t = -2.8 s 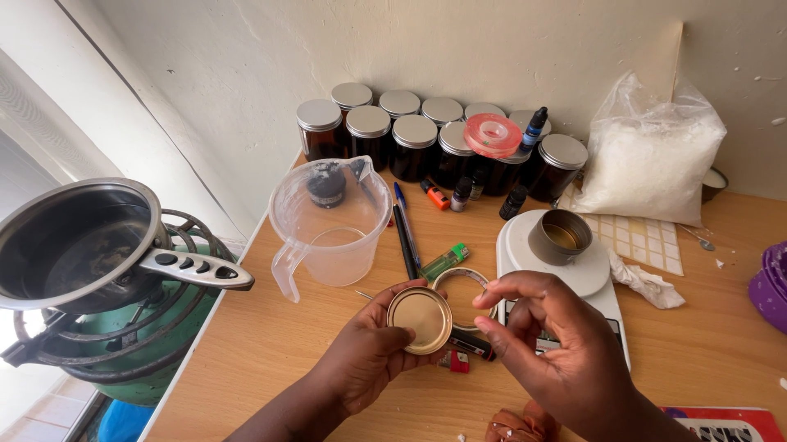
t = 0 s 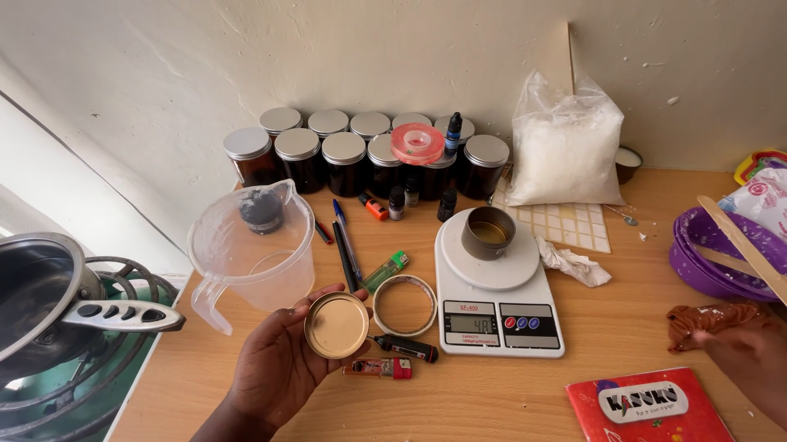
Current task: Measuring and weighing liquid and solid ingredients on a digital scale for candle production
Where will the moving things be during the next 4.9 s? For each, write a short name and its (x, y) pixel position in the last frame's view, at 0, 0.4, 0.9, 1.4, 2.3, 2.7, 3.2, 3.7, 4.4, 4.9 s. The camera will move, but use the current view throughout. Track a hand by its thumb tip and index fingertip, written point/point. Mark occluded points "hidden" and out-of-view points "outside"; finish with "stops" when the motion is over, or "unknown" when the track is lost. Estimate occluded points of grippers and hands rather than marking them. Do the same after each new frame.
gold tin lid: (337, 325) (336, 325) (330, 325) (378, 243) (372, 246) stops
crumpled white tissue: (573, 264) (573, 264) (573, 264) (573, 264) (573, 264) (573, 264) (573, 264) (573, 264) (561, 258) (370, 316)
brown cloth: (711, 323) (692, 333) stops
left hand: (307, 310)/(343, 288) (307, 310)/(342, 288) (325, 309)/(328, 293) (395, 264)/(368, 226) (528, 283)/(531, 287) (504, 290)/(508, 294) (406, 417)/(423, 397) (354, 330)/(365, 323) (380, 332)/(385, 354) (371, 328)/(364, 315)
right hand: (686, 324)/(705, 360) (707, 195)/(674, 207) (631, 223)/(618, 232) (629, 222)/(615, 233) (550, 228)/(536, 236) (557, 287)/(547, 278) (652, 298)/(646, 278) (506, 302)/(499, 293) (570, 260)/(552, 240) (400, 303)/(395, 265)

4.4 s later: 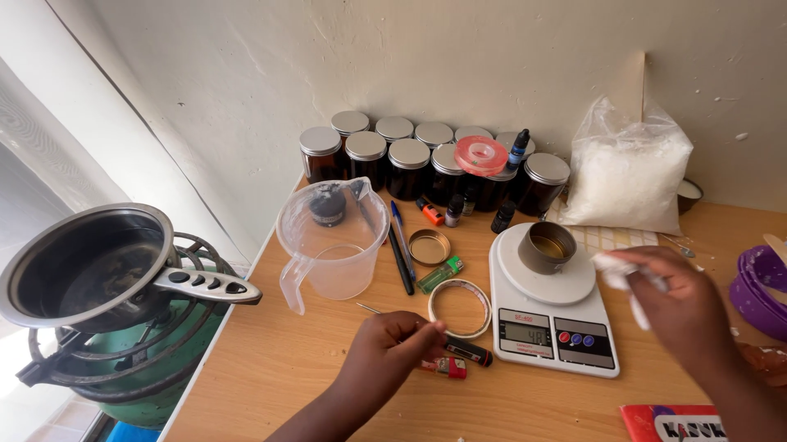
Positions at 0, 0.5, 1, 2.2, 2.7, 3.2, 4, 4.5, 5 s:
crumpled white tissue: (621, 275) (437, 307) (438, 322) hidden hidden hidden (631, 288) (628, 300) (642, 295)
left hand: (445, 325)/(445, 347) (431, 322)/(422, 309) (435, 350)/(431, 331) (429, 365)/(429, 347) (410, 331)/(411, 323) (408, 328)/(410, 322) (415, 340)/(418, 333) (403, 338)/(407, 335) (380, 324)/(387, 321)
right hand: (628, 279)/(611, 257) (469, 299)/(459, 265) (450, 315)/(465, 312) unknown

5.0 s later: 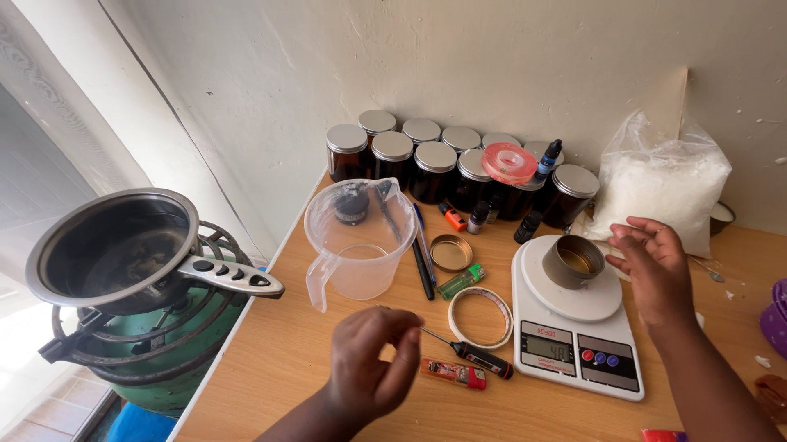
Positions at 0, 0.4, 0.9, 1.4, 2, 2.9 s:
small round metal tin: (573, 262) (573, 261) (574, 258) (573, 258) (510, 279) (482, 301)
white tape roll: (480, 318) (480, 318) (480, 318) (471, 340) (412, 374) (407, 375)
black probe thermometer: (481, 359) (481, 359) (481, 359) (475, 386) (448, 413) (448, 413)
red lighter: (454, 373) (454, 373) (454, 373) (465, 408) (416, 418) (416, 418)
left hand: (413, 330)/(419, 327) (438, 339)/(441, 337) (450, 342)/(451, 337) (478, 377)/(453, 362) (447, 339)/(425, 352) (446, 358)/(443, 345)
right hand: (623, 234)/(631, 223) (569, 273)/(595, 224) (566, 275)/(597, 225) (562, 274)/(596, 222) (498, 302)/(523, 238) (462, 331)/(487, 262)

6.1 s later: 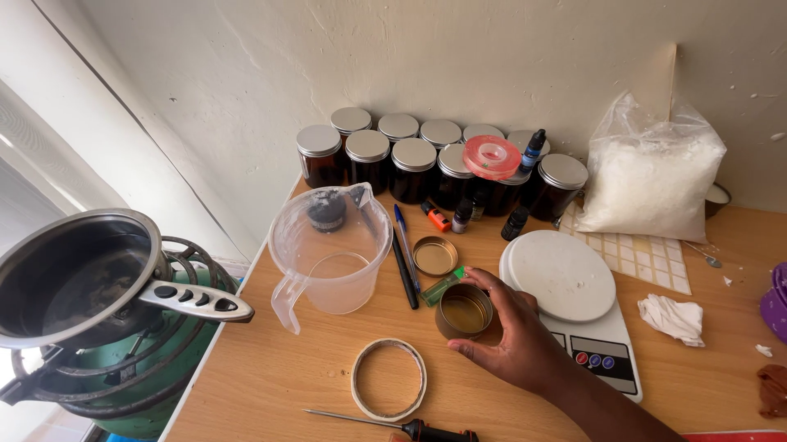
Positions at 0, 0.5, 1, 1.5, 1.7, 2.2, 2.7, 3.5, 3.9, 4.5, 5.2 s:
gold tin lid: (434, 255) (434, 255) (434, 255) (434, 255) (434, 255) (434, 255) (434, 255) (434, 255) (421, 271) (417, 237) (424, 236)
small round metal tin: (465, 312) (467, 315) (464, 310) (468, 309) (467, 312) (467, 313) (468, 315) (492, 284) (481, 254) (467, 246) (474, 245)
green lighter: (443, 285) (443, 285) (443, 285) (443, 285) (443, 285) (443, 285) (443, 285) (456, 284) (439, 305) (446, 314) (446, 314)
black marker pen: (405, 271) (405, 271) (405, 271) (405, 271) (405, 271) (405, 271) (405, 271) (405, 271) (379, 253) (383, 243) (391, 271)
blue ballpoint pen: (407, 244) (407, 244) (407, 244) (407, 244) (407, 244) (407, 244) (407, 244) (407, 244) (392, 235) (392, 231) (400, 249)
right hand: (452, 349)/(469, 273) (452, 346)/(467, 271) (453, 341)/(468, 269) (454, 339)/(474, 267) (453, 342)/(473, 269) (450, 346)/(473, 269) (451, 346)/(473, 268) (475, 308)/(500, 236) (465, 271)/(488, 211) (454, 256)/(481, 206) (541, 255)/(536, 237)

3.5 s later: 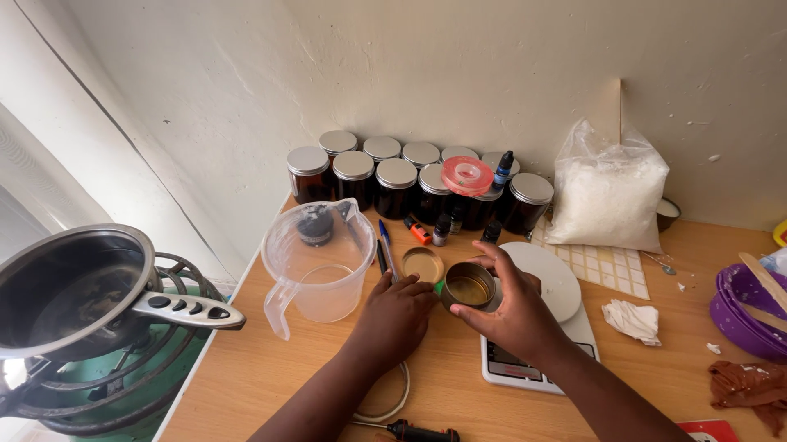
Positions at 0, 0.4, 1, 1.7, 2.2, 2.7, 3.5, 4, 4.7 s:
gold tin lid: (422, 265) (405, 279) (401, 248) stops
small round metal tin: (469, 287) (460, 261) (447, 255) stops
clear plastic measuring jug: (318, 260) (318, 260) (318, 260) (318, 260) (318, 260) (323, 257) (564, 254) (567, 259) (571, 258)
green lighter: (437, 289) (421, 306) stops
black marker pen: (381, 259) (366, 258) (370, 251) (377, 278) stops
left hand: (423, 313)/(438, 298) (419, 315)/(406, 304) (427, 285)/(411, 262) (452, 312)/(448, 301) (386, 299)/(381, 264) (298, 274)/(269, 272) (511, 200)/(479, 182) (484, 219)/(477, 207) (473, 370)/(494, 341)
right hand: (454, 312)/(475, 245) (445, 278)/(465, 223) (436, 265)/(459, 219) (515, 263)/(511, 248) (505, 266)/(508, 247) (527, 271)/(527, 257) (599, 256)/(606, 235) (630, 258)/(622, 250) (558, 364)/(588, 304)

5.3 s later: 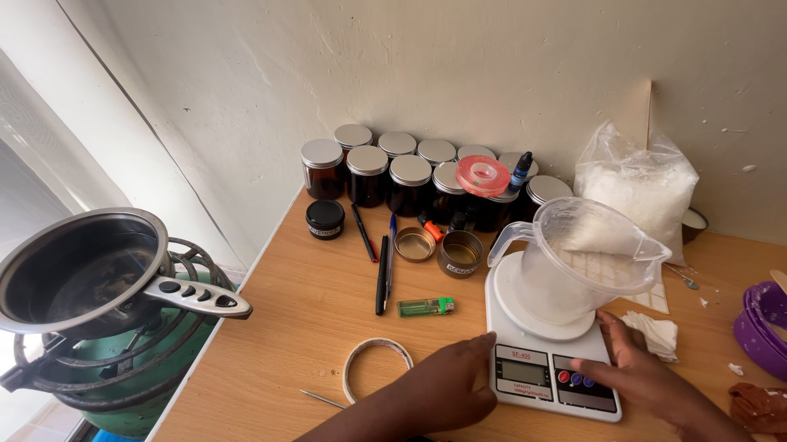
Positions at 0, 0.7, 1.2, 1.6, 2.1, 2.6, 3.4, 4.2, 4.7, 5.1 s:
plastic bag of white wax: (635, 187) (635, 187) (635, 187) (635, 187) (635, 187) (635, 187) (631, 191) (697, 110) (498, 126) (403, 202)
white tape roll: (378, 372) (366, 370) (341, 341) (335, 328) (338, 319) (330, 318) (330, 292) (335, 302) stops
black probe thermometer: (326, 400) (422, 421) (396, 365) (394, 351) (394, 341) (387, 334) (384, 322) (380, 333) stops
red lighter: hidden (407, 437) (377, 391) (368, 376) (363, 365) (360, 357) hidden (336, 349) stops
left hand: (485, 388)/(494, 333) (411, 435)/(427, 400) (386, 395)/(401, 354) (372, 381)/(396, 340) (362, 369)/(393, 330) (355, 363)/(384, 320) (366, 341)/(381, 313) (355, 311)/(362, 294) (464, 277)/(422, 206) (390, 259)/(387, 230)
right hand: (575, 362)/(594, 310) (661, 268)/(675, 252) (610, 343)/(606, 311) (566, 372)/(601, 307) (569, 369)/(593, 300) (627, 319)/(622, 308) (656, 169)/(689, 168) outside (611, 35)/(576, 67) (482, 137)/(462, 146)

